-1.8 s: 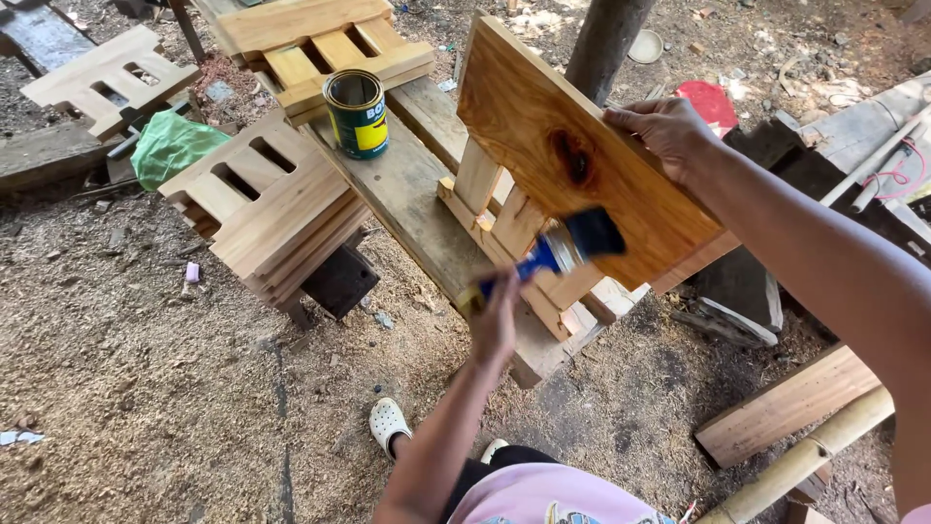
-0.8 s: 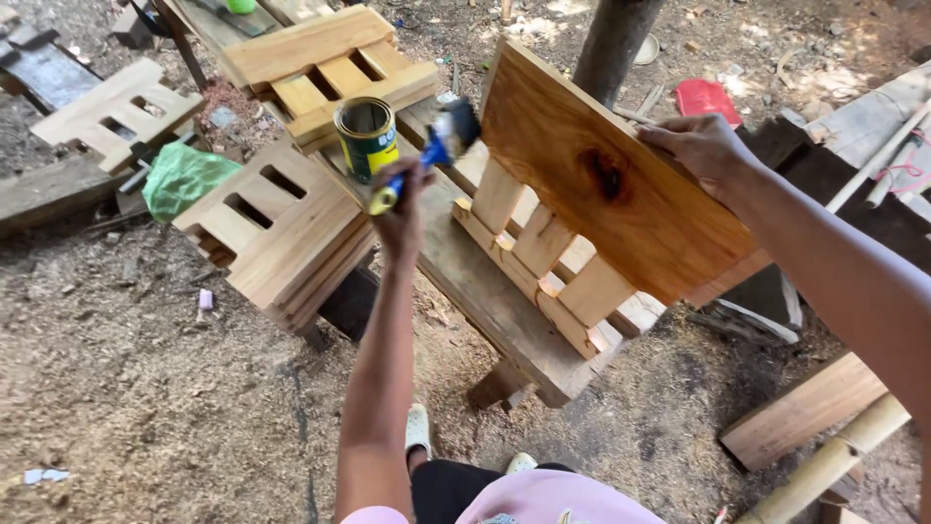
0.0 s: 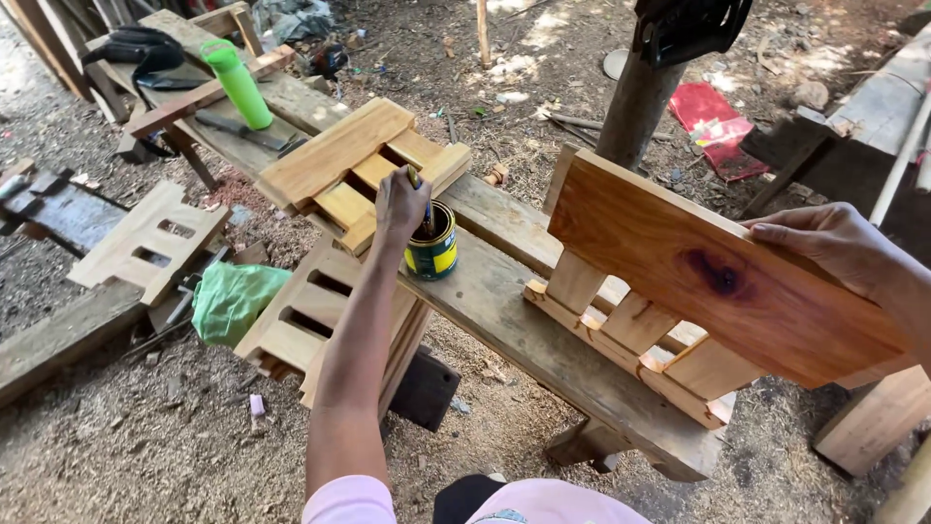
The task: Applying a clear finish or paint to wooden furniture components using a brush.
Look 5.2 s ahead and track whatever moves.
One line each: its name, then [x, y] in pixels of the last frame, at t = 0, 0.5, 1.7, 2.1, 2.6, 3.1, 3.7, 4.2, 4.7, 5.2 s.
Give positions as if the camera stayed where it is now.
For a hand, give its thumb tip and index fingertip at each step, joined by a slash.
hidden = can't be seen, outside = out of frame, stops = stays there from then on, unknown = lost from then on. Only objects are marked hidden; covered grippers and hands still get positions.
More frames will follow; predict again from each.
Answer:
blue-handled paintbrush: [420, 201] [422, 209] [385, 205] [380, 219] [431, 286] [543, 339] [526, 313] [552, 331] [548, 306] [533, 300]
left hand: [426, 176]/[418, 184] [428, 200]/[422, 200] [385, 186]/[380, 192] [374, 203]/[371, 208] [403, 289]/[409, 290] [518, 354]/[519, 353] [519, 317]/[518, 318] [536, 327]/[535, 329] [520, 316]/[522, 319] [510, 320]/[513, 321]
right hand: [761, 229]/[749, 229] [764, 236]/[752, 233] [753, 230]/[747, 224] [757, 230]/[751, 223] [759, 226]/[751, 223] [768, 217]/[756, 215] [762, 218]/[754, 215] [759, 224]/[749, 222] [759, 221]/[750, 218] [755, 207]/[744, 207]

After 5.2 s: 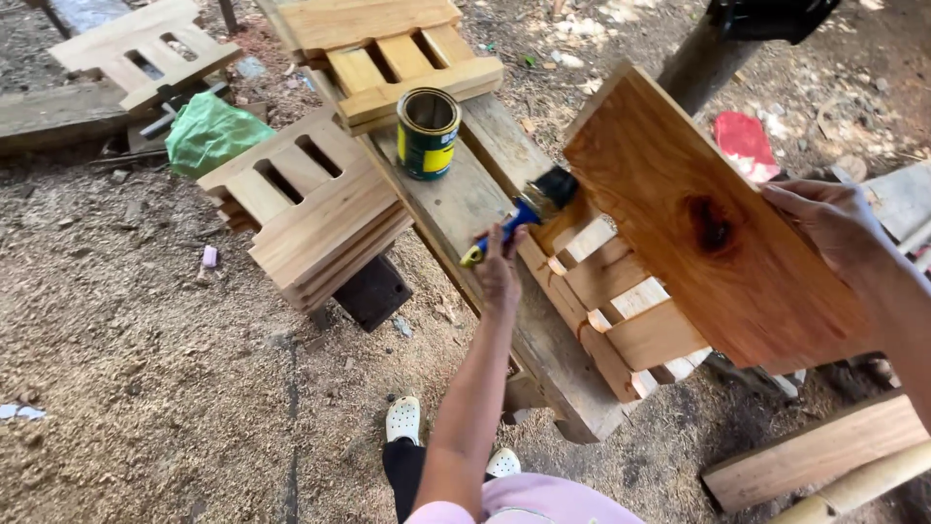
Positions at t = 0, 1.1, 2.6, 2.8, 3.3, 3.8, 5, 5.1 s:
blue-handled paintbrush: [519, 217] [523, 196] [548, 271] [536, 254] [550, 250] [565, 271] [532, 264] [542, 268]
left hand: [491, 228]/[493, 232] [498, 202]/[500, 207] [527, 274]/[529, 277] [521, 266]/[523, 266] [521, 263]/[525, 264] [540, 268]/[540, 270] [528, 276]/[531, 275] [537, 275]/[539, 275]

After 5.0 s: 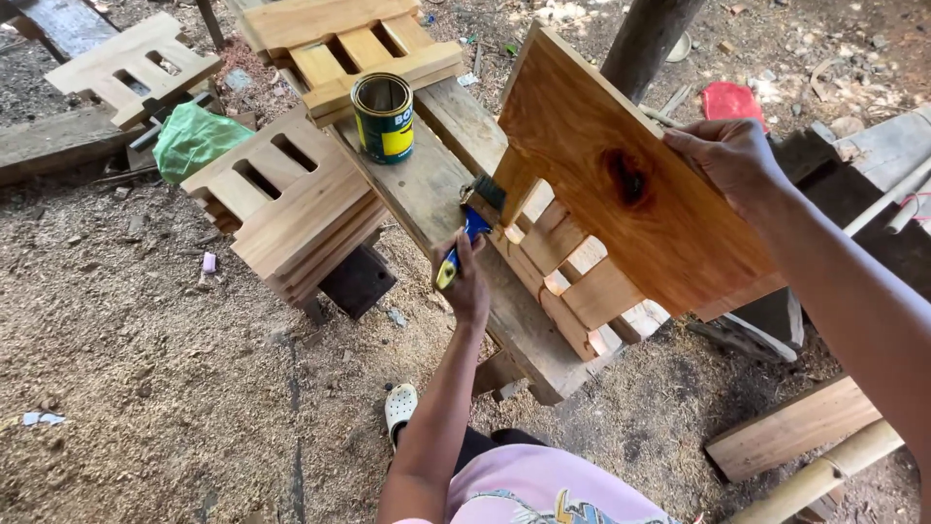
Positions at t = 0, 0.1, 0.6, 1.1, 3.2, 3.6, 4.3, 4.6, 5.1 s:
blue-handled paintbrush: [471, 229] [482, 232] [501, 242] [464, 240] [390, 80] [384, 59] [357, 42] stops
left hand: [467, 240]/[472, 240] [477, 239]/[481, 240] [483, 252]/[485, 257] [462, 237]/[463, 241] [400, 61]/[392, 62] [388, 36]/[384, 53] [358, 12]/[352, 27] [354, 9]/[350, 22] [358, 8]/[352, 17]

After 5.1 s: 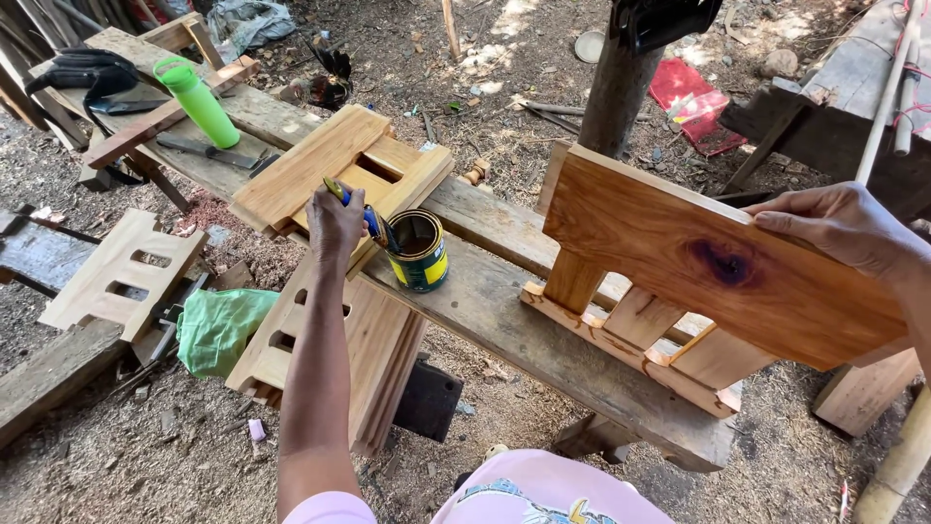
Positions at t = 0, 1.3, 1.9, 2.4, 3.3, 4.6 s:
blue-handled paintbrush: [365, 215] [592, 382] [606, 368] [632, 378] [613, 359] [579, 315]
slatted wooden panel with dark knot: [700, 281] [703, 261] [703, 270] [715, 272] [705, 269] [681, 286]
left hand: [361, 187]/[356, 197] [572, 400]/[570, 400] [595, 376]/[594, 376] [615, 371]/[611, 373] [582, 371]/[582, 372] [586, 315]/[583, 310]
right hand: [761, 223]/[752, 216] [744, 188]/[738, 191] [739, 195]/[734, 196] [746, 198]/[741, 201] [747, 197]/[739, 196] [735, 244]/[728, 234]

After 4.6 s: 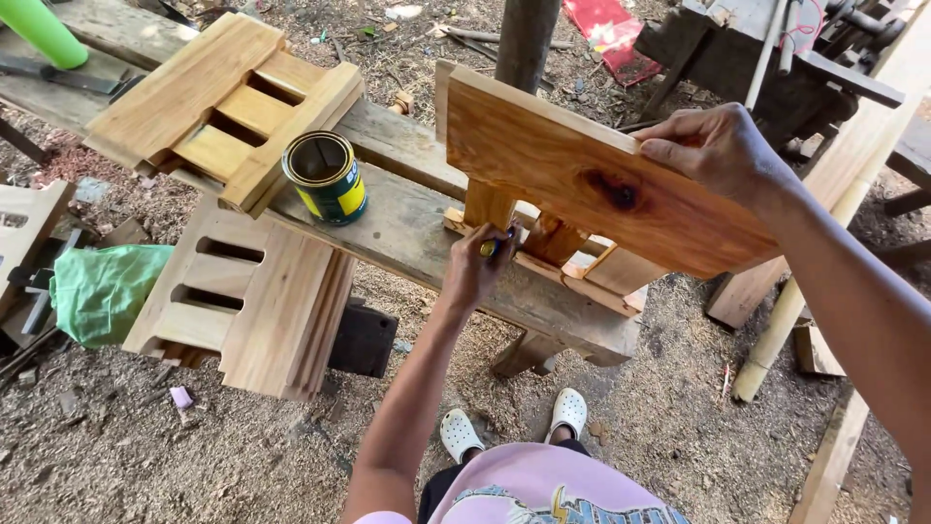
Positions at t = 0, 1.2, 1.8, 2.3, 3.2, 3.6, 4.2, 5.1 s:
blue-handled paintbrush: [500, 243] [518, 289] [533, 307] [559, 272] [564, 289] [568, 287] [579, 305] [596, 312]
slatted wooden panel with dark knot: [594, 201] [621, 183] [630, 183] [620, 185] [619, 187] [626, 185] [635, 186] [626, 190]
left hand: [507, 243]/[504, 237] [502, 302]/[501, 303] [525, 312]/[525, 313] [541, 307]/[545, 307] [548, 328]/[548, 327] [552, 324]/[553, 324] [575, 316]/[572, 313] [588, 310]/[583, 309]
right hand: [644, 151]/[638, 142] [658, 98]/[653, 104] [662, 100]/[654, 101] [658, 100]/[651, 105] [652, 98]/[647, 102] [657, 99]/[652, 106] [659, 102]/[653, 105] [644, 108]/[639, 112]

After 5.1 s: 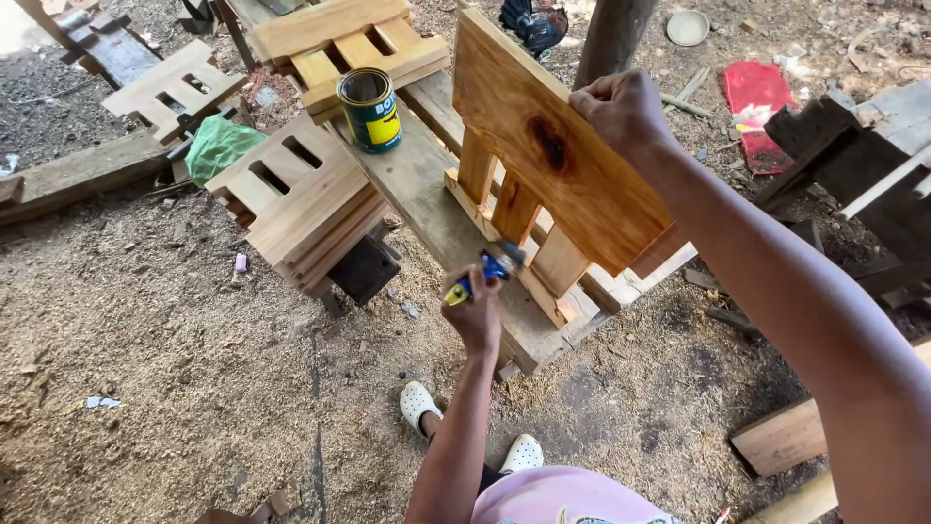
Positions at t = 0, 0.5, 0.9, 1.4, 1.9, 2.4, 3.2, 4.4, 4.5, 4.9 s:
blue-handled paintbrush: [490, 269] [487, 258] [491, 279] [514, 289] [516, 298] [517, 279] [506, 288] [507, 313] [501, 305] [508, 234]
slatted wooden panel with dark knot: [544, 167] [542, 163] [545, 164] [546, 161] [545, 158] [546, 159] [545, 165] [549, 161] [550, 157] [554, 151]
left hand: [482, 263]/[481, 262] [465, 264]/[467, 267] [472, 292]/[472, 296] [499, 286]/[500, 288] [485, 300]/[489, 301] [495, 294]/[503, 297] [493, 284]/[495, 285] [489, 314]/[492, 315] [486, 298]/[489, 300] [481, 238]/[484, 237]
right hand: [572, 96]/[573, 102] [571, 95]/[574, 99] [577, 87]/[580, 93] [577, 83]/[581, 90] [579, 82]/[583, 90] [584, 82]/[588, 89] [580, 88]/[583, 99] [582, 83]/[583, 92] [584, 81]/[586, 90] [594, 81]/[596, 89]

